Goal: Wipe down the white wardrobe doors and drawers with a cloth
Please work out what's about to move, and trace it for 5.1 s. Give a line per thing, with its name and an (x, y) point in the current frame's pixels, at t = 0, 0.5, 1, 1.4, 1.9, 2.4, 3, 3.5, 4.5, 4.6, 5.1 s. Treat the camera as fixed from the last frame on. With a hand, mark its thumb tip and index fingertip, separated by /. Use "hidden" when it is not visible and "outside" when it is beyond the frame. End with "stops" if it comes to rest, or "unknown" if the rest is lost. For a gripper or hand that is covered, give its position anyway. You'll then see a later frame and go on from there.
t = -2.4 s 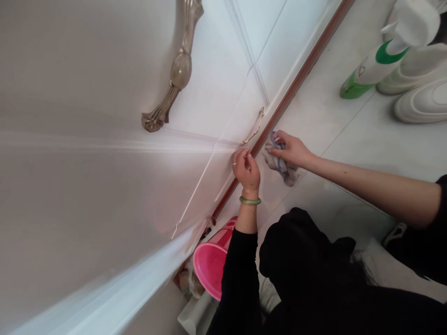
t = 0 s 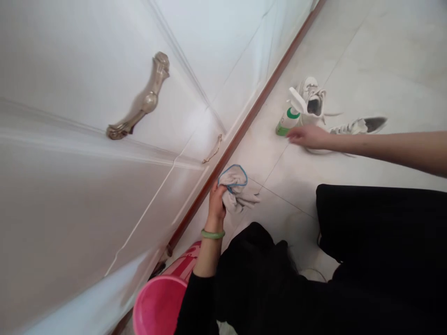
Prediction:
grey cloth with blue trim: (236, 187) (267, 174) (275, 164) (272, 163) (273, 166) (274, 163) (249, 134) (246, 80) outside outside outside
green and white spray bottle: (291, 114) (291, 114) (291, 114) (291, 114) (291, 114) (291, 114) (287, 114) (291, 108) outside outside outside
white sneaker: (312, 100) (317, 95) (380, 70) (360, 87) (399, 140) (436, 191) hidden hidden hidden hidden hidden
left hand: (229, 183)/(229, 179) (267, 153)/(262, 160) (273, 145)/(262, 156) (269, 145)/(262, 158) (271, 151)/(267, 158) (273, 146)/(268, 153) (256, 127)/(240, 119) (255, 89)/(257, 92) outside outside outside
right hand: (288, 147)/(286, 143) (316, 121)/(318, 116) unknown

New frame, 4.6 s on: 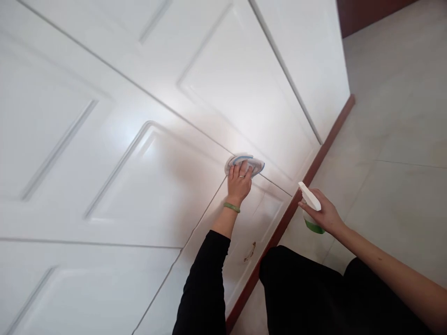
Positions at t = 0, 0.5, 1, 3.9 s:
grey cloth with blue trim: (244, 166) (251, 167) (257, 169) (240, 173)
green and white spray bottle: (312, 208) (316, 192) (277, 143) (317, 142)
left hand: (248, 178)/(252, 169) (255, 173)/(261, 167) (261, 175)/(268, 171) (256, 177)/(248, 178)
right hand: (299, 203)/(300, 192) (312, 186)/(317, 180) (291, 121)/(301, 117) (307, 150)/(308, 150)

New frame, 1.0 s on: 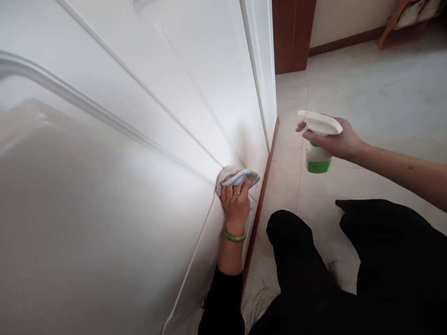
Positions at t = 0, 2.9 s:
grey cloth with blue trim: (236, 180) (210, 188)
green and white spray bottle: (318, 142) (285, 143)
left hand: (244, 186)/(249, 180) (229, 190)/(218, 193)
right hand: (311, 120)/(308, 119) (269, 157)/(267, 157)

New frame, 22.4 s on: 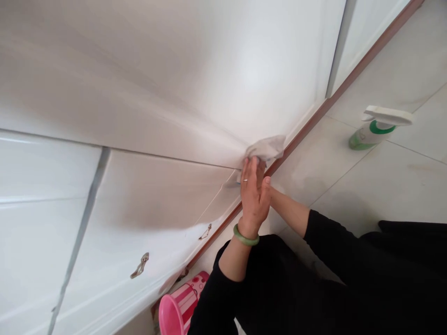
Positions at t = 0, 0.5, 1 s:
left hand: (267, 178)/(257, 155) (261, 177)/(255, 156) (241, 180)/(234, 165)

